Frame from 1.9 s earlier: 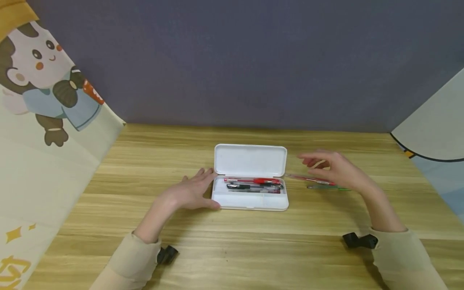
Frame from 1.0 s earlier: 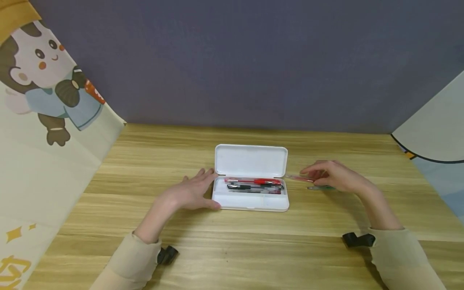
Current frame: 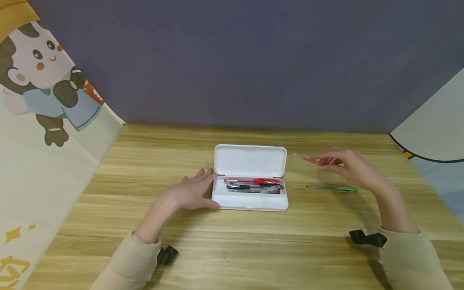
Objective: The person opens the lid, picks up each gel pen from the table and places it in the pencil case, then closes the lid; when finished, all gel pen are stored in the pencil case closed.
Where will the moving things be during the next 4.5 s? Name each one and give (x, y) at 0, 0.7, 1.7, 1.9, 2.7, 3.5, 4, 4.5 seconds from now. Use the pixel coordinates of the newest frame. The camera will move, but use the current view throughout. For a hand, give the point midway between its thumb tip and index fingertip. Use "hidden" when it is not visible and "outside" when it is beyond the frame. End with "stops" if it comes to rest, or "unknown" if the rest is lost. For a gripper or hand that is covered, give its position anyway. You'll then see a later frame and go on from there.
pink gel pen: (317, 163) (281, 162) (246, 181) (246, 183) (250, 184) stops
right hand: (320, 164) (285, 165) (249, 183) (247, 185) (260, 177) (311, 173) (323, 182) (331, 186)

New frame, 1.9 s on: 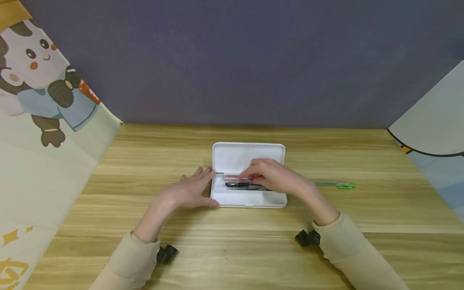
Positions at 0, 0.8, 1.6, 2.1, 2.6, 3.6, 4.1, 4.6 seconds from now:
green gel pen: (330, 184) (330, 184) (330, 184) (330, 184) (330, 184) (325, 166) (306, 164) hidden
right hand: (248, 181) (261, 172) (311, 167) (323, 175) (331, 179) (331, 168) (310, 165) unknown

